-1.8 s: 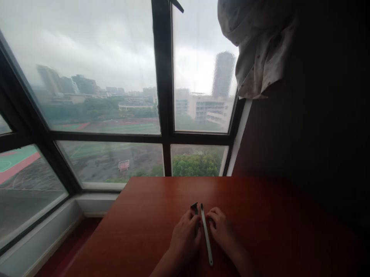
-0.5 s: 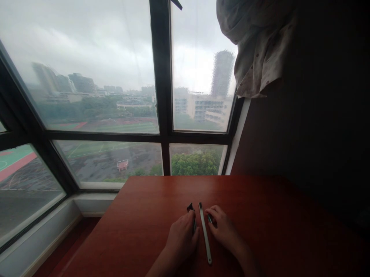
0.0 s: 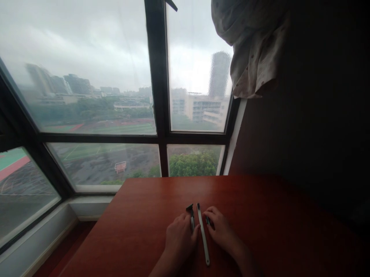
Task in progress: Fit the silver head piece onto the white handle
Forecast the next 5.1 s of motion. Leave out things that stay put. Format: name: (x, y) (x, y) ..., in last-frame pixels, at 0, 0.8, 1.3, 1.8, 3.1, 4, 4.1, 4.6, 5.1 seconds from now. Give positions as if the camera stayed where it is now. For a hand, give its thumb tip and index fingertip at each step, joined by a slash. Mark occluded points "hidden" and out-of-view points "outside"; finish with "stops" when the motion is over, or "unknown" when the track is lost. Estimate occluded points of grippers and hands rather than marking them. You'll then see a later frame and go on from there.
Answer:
dark razor handle with silver neck: (192, 220) (192, 214) (193, 221) (193, 225) (189, 218) (185, 211) stops
white toothbrush: (203, 234) (203, 234) (203, 234) (203, 234) (203, 234) (203, 234) (203, 234) (203, 236) (208, 208)
razor cartridge with green strip: (190, 207) (195, 192) (203, 202) (200, 208) (244, 221) (255, 228) stops
left hand: (197, 225)/(193, 224) (192, 211)/(194, 217) (196, 215)/(198, 222) (195, 211)/(193, 237) (192, 210)/(192, 221) (188, 207)/(190, 214) (186, 205)/(189, 212) (185, 204)/(187, 211) (185, 204)/(188, 207)
right hand: (211, 224)/(201, 219) (207, 213)/(204, 204) (208, 207)/(204, 205) (204, 217)/(200, 206) (243, 224)/(239, 217) (235, 212)/(232, 211) (217, 213)/(217, 217) (202, 233)/(197, 219) (207, 208)/(202, 205)

